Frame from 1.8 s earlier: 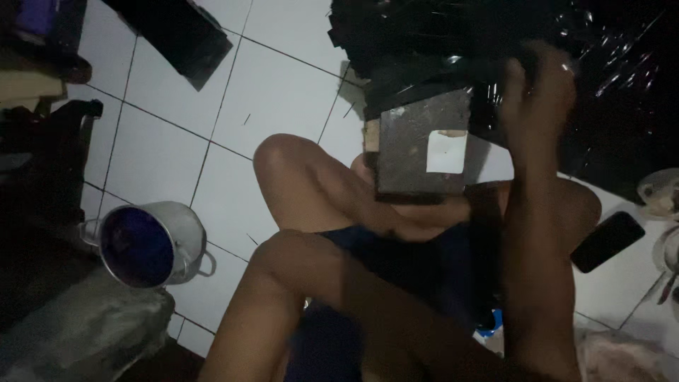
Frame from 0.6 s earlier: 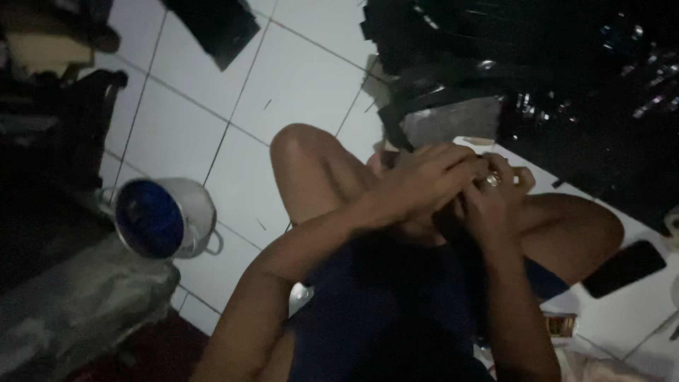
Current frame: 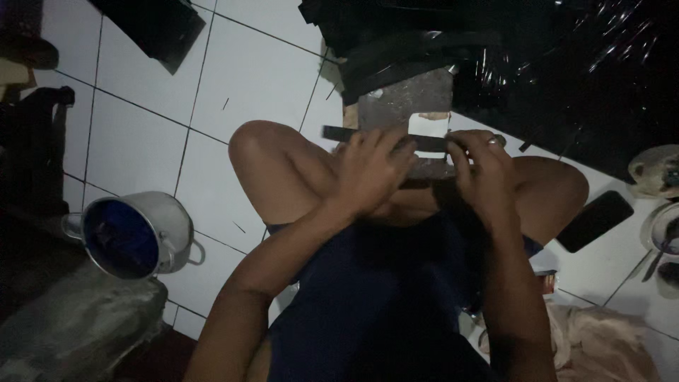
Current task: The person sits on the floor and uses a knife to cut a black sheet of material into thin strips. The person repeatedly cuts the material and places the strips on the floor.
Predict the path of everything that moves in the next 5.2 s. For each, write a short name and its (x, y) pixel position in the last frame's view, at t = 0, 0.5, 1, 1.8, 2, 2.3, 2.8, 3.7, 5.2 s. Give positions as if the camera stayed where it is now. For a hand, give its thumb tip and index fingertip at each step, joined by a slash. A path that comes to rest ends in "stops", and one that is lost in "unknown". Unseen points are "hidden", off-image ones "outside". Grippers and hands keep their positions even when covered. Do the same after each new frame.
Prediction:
thin black strip: (390, 139) (393, 144) (395, 144) (408, 144) (443, 140) (450, 140) (450, 143) (454, 147) (437, 173)
left hand: (411, 162)/(413, 143) (424, 153)/(432, 133) (417, 154)/(430, 146) (438, 152)/(455, 138) (434, 152)/(449, 138) (430, 149)/(449, 138) (432, 147)/(451, 138) (443, 148)/(454, 140) (457, 149)/(465, 145)
right hand: (449, 146)/(449, 135) (450, 146)/(443, 132) (461, 150)/(445, 143) (467, 127)/(464, 134) (475, 122)/(470, 134) (483, 121)/(475, 133) (490, 116)/(484, 128) (499, 112)/(492, 121) (397, 249)/(411, 238)

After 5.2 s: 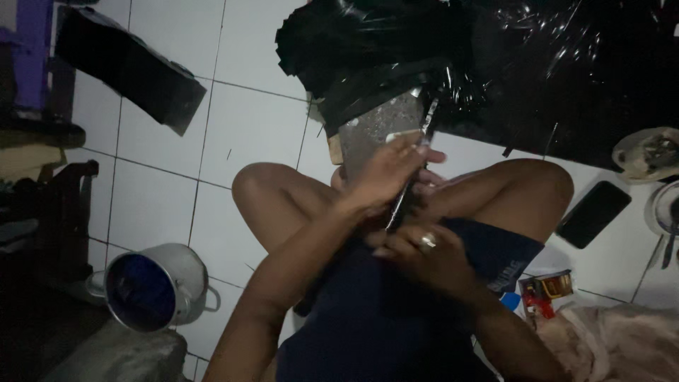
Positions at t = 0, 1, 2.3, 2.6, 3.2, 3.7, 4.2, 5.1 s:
thin black strip: (412, 175) (350, 159) (346, 179) (414, 155) (420, 156) (427, 155) (434, 153) (440, 142)
left hand: (424, 150)/(434, 145) (396, 164)/(402, 147) (408, 169)/(421, 151) (397, 168)/(413, 154) (399, 171)/(414, 154) (405, 178)/(416, 155) (411, 203)/(421, 156) (416, 164)/(425, 152)
right hand: (386, 252)/(397, 240) (418, 160)/(411, 144) (433, 137)/(433, 144) (440, 134)/(438, 145) (447, 129)/(443, 142) (452, 121)/(450, 131) (458, 115)/(459, 125) (457, 112)/(455, 125)

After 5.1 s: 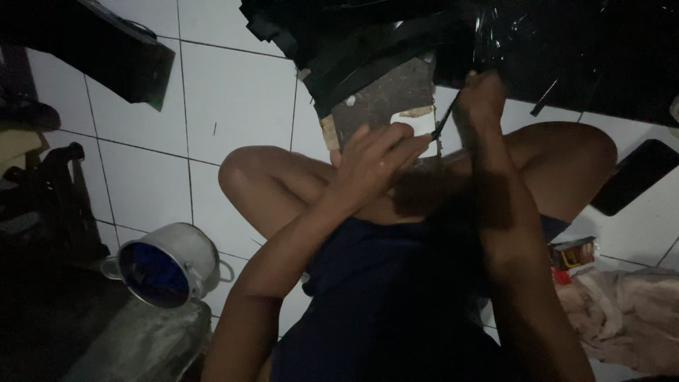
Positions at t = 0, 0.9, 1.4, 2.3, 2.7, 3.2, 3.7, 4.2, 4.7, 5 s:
thin black strip: hidden hidden hidden hidden hidden (392, 146) (367, 157) (370, 160) (379, 157) (379, 156)
left hand: (418, 150)/(428, 137) (420, 154)/(438, 135) (408, 153)/(420, 139) outside outside (362, 168)/(380, 149) (397, 160)/(399, 141) (388, 164)/(402, 152) (405, 164)/(412, 154) (424, 156)/(427, 140)
right hand: (466, 75)/(464, 90) outside (511, 62)/(513, 54) (433, 52)/(435, 27) (461, 84)/(460, 76) (443, 152)/(445, 132) (417, 153)/(416, 140) (431, 158)/(417, 151) (452, 147)/(443, 132) (447, 126)/(450, 130)

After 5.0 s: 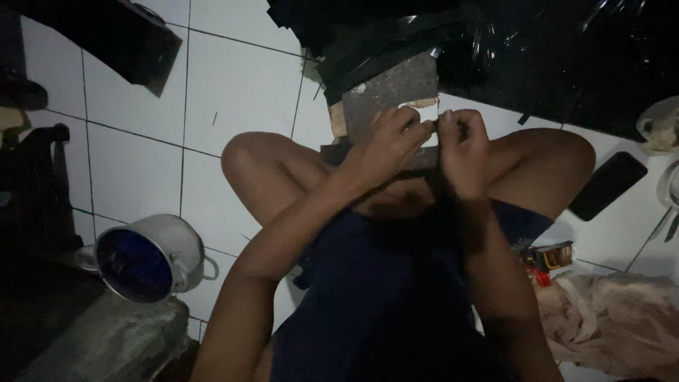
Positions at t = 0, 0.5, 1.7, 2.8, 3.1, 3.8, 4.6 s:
thin black strip: (382, 141) (423, 136) (435, 136) (497, 98) (446, 165) (365, 136) (352, 146)
left hand: (425, 140)/(429, 125) (408, 145)/(422, 133) (412, 143)/(425, 131) (422, 135)/(426, 119) (423, 122)/(447, 120) (370, 151)/(378, 132) (402, 156)/(406, 139)
right hand: (446, 117)/(448, 121) (456, 112)/(451, 123) (465, 96)/(464, 107) (637, 62)/(635, 71) (423, 220)/(441, 218) (425, 143)/(424, 125) (426, 147)/(421, 137)

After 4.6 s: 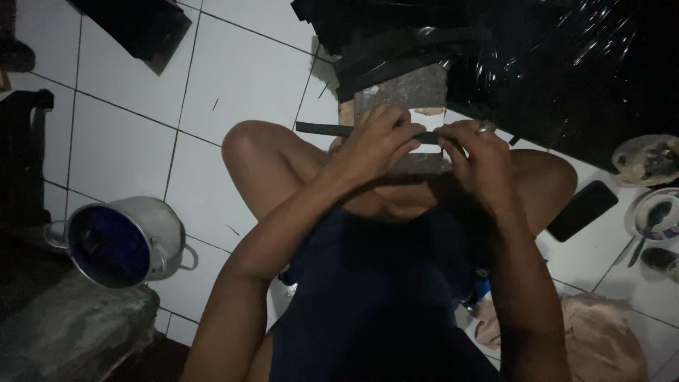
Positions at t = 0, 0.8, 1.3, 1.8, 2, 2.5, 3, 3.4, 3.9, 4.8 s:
thin black strip: (366, 134) (365, 133) (355, 151) (431, 134) (436, 133) (439, 135) (441, 136) (444, 135) (452, 127) hidden
left hand: (415, 148)/(421, 131) (406, 147)/(421, 138) (424, 143)/(439, 130) (412, 144)/(429, 134) (412, 145)/(431, 135) (416, 146)/(433, 135) (419, 142)/(438, 133) (421, 142)/(440, 133) (426, 144)/(449, 132) (434, 140)/(431, 123)
right hand: (440, 141)/(437, 130) (456, 152)/(438, 139) (452, 119)/(449, 126) (458, 115)/(455, 126) (460, 111)/(457, 122) (462, 107)/(460, 119) (458, 105)/(458, 115) (460, 104)/(461, 113) (470, 108)/(471, 115) (663, 129)/(655, 138)

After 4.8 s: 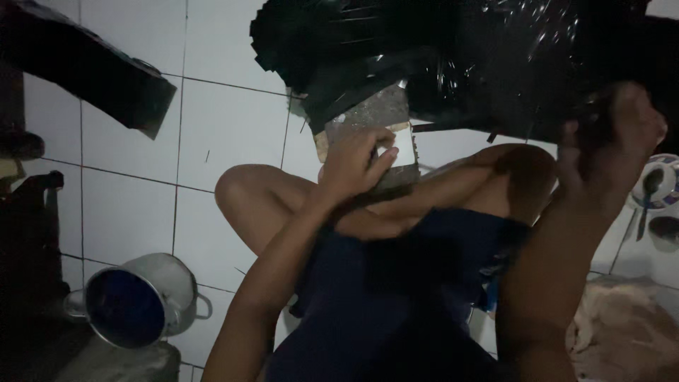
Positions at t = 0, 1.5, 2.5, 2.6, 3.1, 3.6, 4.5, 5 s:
thin black strip: hidden (437, 121) (476, 98) (489, 77) (483, 24) hidden hidden hidden
left hand: (397, 150)/(392, 135) (414, 137)/(414, 129) (407, 162)/(418, 136) (406, 161)/(416, 136) (405, 170)/(412, 145) (398, 175)/(404, 158) (340, 24)/outside outside
right hand: (597, 107)/(594, 116) (425, 119)/(424, 124) (477, 96)/(472, 93) (485, 81)/(484, 72) (474, 32)/(481, 16) (401, 57)/(384, 35) (421, 150)/(422, 142) (444, 169)/(442, 162)

